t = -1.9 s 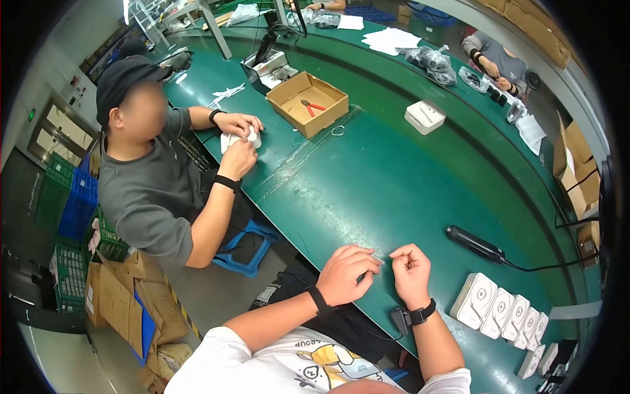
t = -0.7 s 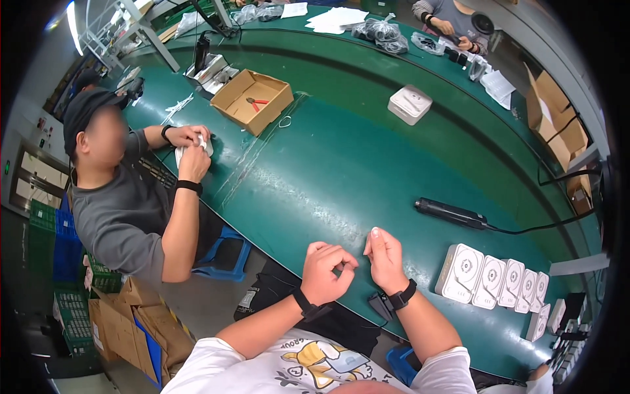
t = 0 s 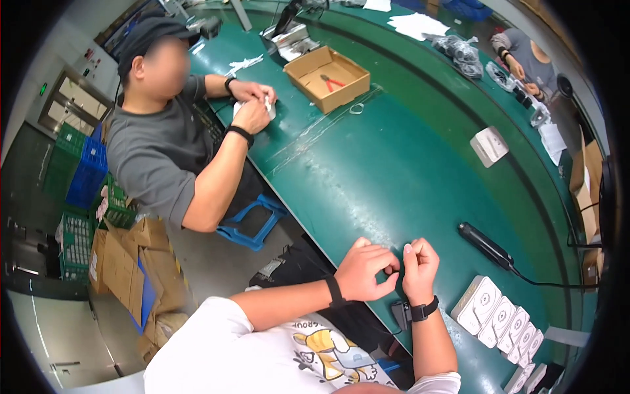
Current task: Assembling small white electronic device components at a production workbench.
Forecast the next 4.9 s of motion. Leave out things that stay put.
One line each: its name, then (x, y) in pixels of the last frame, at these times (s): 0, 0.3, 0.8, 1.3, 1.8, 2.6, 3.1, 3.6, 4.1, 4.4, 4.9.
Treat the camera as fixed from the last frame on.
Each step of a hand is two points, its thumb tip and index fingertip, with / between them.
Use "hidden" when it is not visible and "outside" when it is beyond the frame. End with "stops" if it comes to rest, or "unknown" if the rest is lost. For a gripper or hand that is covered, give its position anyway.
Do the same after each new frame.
white square turntable-style device: (254, 108) (254, 108) (254, 108) (254, 108) (254, 108) (351, 155) (384, 216) (394, 247) (397, 249) (398, 250) (392, 247)
left hand: (395, 274)/(390, 273) (397, 267)/(394, 263) (397, 268)/(402, 263) (381, 258)/(389, 257) (385, 257)/(392, 242) (348, 171)/(349, 145) (378, 249)/(389, 196) (388, 278)/(395, 225) (390, 281)/(399, 226) (392, 283)/(402, 229) (388, 279)/(397, 228)
right hand: (405, 245)/(412, 265) (405, 247)/(415, 266) (409, 244)/(418, 263) (410, 241)/(407, 261) (413, 245)/(404, 265) (405, 241)/(402, 261) (406, 229)/(407, 233) (402, 238)/(410, 235) (407, 244)/(411, 241) (414, 244)/(419, 241) (404, 241)/(409, 229)

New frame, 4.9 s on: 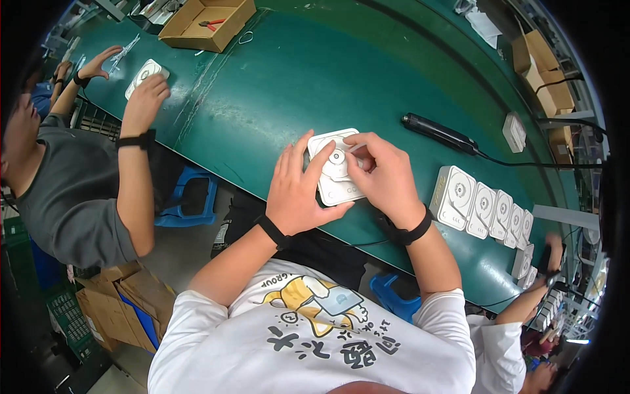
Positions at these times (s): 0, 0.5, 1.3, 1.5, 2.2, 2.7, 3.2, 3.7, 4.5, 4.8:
white square turntable-style device: (338, 166) (338, 167) (330, 169) (332, 167) (329, 167) (336, 169) (328, 168) (331, 169) (300, 171) (302, 167)
left hand: (346, 202)/(333, 145) (325, 141)/(315, 119) (321, 185)/(314, 181) (319, 188)/(314, 179) (336, 204)/(329, 153) (332, 199)/(331, 147) (329, 204)/(329, 156) (325, 205)/(329, 156) (294, 193)/(300, 149) (304, 194)/(310, 151)
right hand: (347, 157)/(348, 142) (351, 160)/(338, 140) (345, 166)/(329, 154) (343, 169)/(328, 159) (335, 176)/(335, 169) (342, 182)/(350, 177) (326, 176)/(337, 170) (345, 166)/(354, 161) (302, 163)/(308, 152) (298, 159)/(302, 148)

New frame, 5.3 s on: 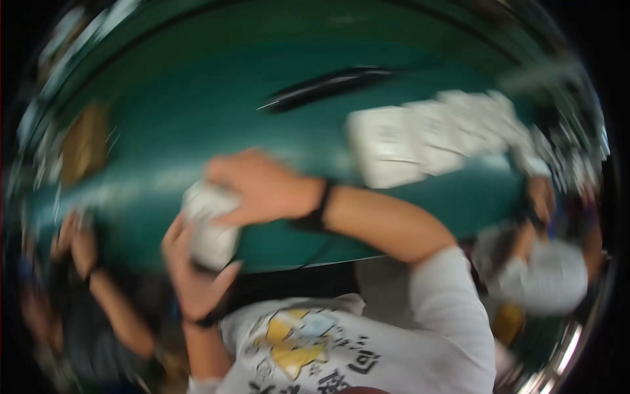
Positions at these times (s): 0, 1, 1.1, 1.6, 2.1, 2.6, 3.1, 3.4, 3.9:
white square turntable-style device: (212, 225) (204, 226) (198, 233) (225, 247) (242, 223) (317, 159) (336, 153) (337, 158) (341, 162)
left hand: (229, 259)/(191, 219) (217, 217)/(206, 205) (215, 219)/(200, 196) (231, 218)/(223, 206) (226, 225)/(227, 221) (221, 234)/(217, 231) (226, 234)/(217, 233) (229, 234)/(223, 234) (259, 222)/(251, 223)
right hand: (219, 223)/(220, 187) (231, 199)/(231, 179) (232, 200)/(231, 180) (242, 216)/(225, 194) (272, 243)/(233, 216) (295, 193)/(284, 179) (325, 197)/(314, 177) (327, 203)/(305, 173) (360, 178)/(337, 144)

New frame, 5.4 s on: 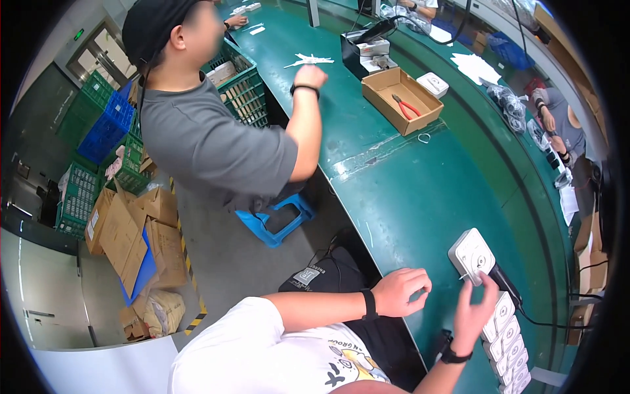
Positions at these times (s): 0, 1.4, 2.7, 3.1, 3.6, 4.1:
white square turntable-style device: (472, 256) (467, 268) (457, 279) stops
left hand: (423, 296)/(423, 291) (432, 280)/(454, 255) (418, 300)/(440, 281) unknown
right hand: (474, 287)/(489, 275) (460, 270)/(465, 266) (450, 280)/(456, 276) (450, 284)/(458, 276) (452, 280)/(456, 276) (451, 278)/(458, 274)

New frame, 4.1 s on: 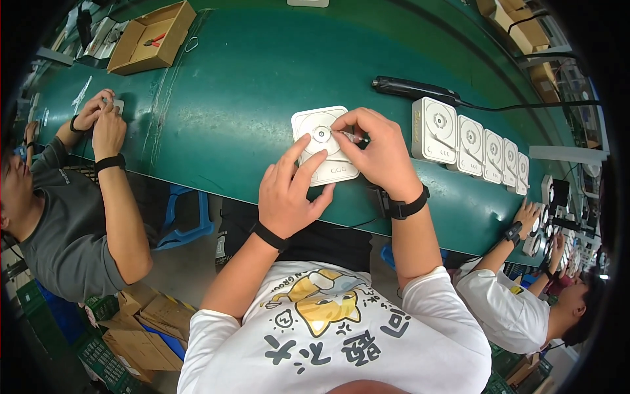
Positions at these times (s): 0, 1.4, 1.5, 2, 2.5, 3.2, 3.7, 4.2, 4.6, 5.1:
left hand: (325, 184)/(323, 152) (301, 147)/(300, 136) (298, 149)/(299, 135) (310, 155)/(310, 138) (322, 162)/(312, 121) (321, 187)/(308, 125) (334, 186)/(316, 136) (340, 188)/(324, 136) (335, 189)/(324, 141) (329, 190)/(328, 147)
right hand: (335, 138)/(338, 127) (343, 143)/(329, 128) (341, 143)/(324, 126) (350, 141)/(327, 125) (342, 140)/(326, 133) (322, 148)/(324, 140) (314, 167)/(327, 156) (348, 150)/(355, 145) (348, 150)/(350, 142) (343, 145)/(347, 137)

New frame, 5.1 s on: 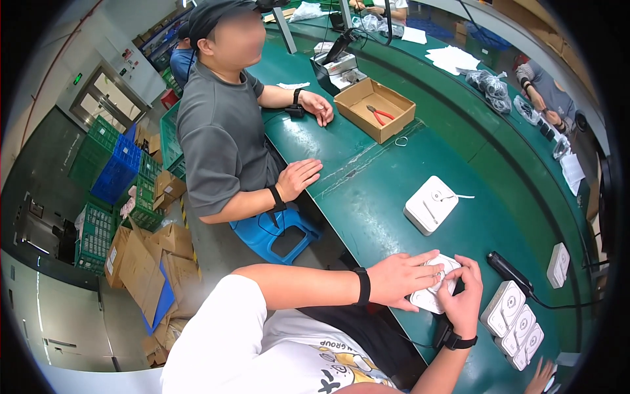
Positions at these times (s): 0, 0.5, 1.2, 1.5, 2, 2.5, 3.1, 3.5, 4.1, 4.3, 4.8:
white square turntable-style device: (436, 283) (440, 280) (420, 268) (421, 267) (416, 269) (427, 268) (405, 265) (414, 270) (447, 279) (463, 285) (509, 304)
left hand: (414, 306)/(437, 278) (414, 301)/(443, 276) (411, 272)/(417, 268) (414, 271)/(412, 269) (415, 272)/(415, 267) (415, 273)/(417, 268) (403, 268)/(415, 254) (417, 275)/(425, 260) (414, 271)/(414, 263) (386, 253)/(379, 260) (389, 248)/(373, 262)
right hand: (446, 283)/(452, 278) (446, 280)/(454, 275) (424, 277)/(440, 282) (426, 276)/(439, 281) (427, 277)/(439, 281) (431, 276)/(441, 281) (420, 274)/(432, 279) (427, 279)/(438, 284) (424, 293)/(436, 278) (441, 297)/(454, 281) (491, 304)/(505, 295)

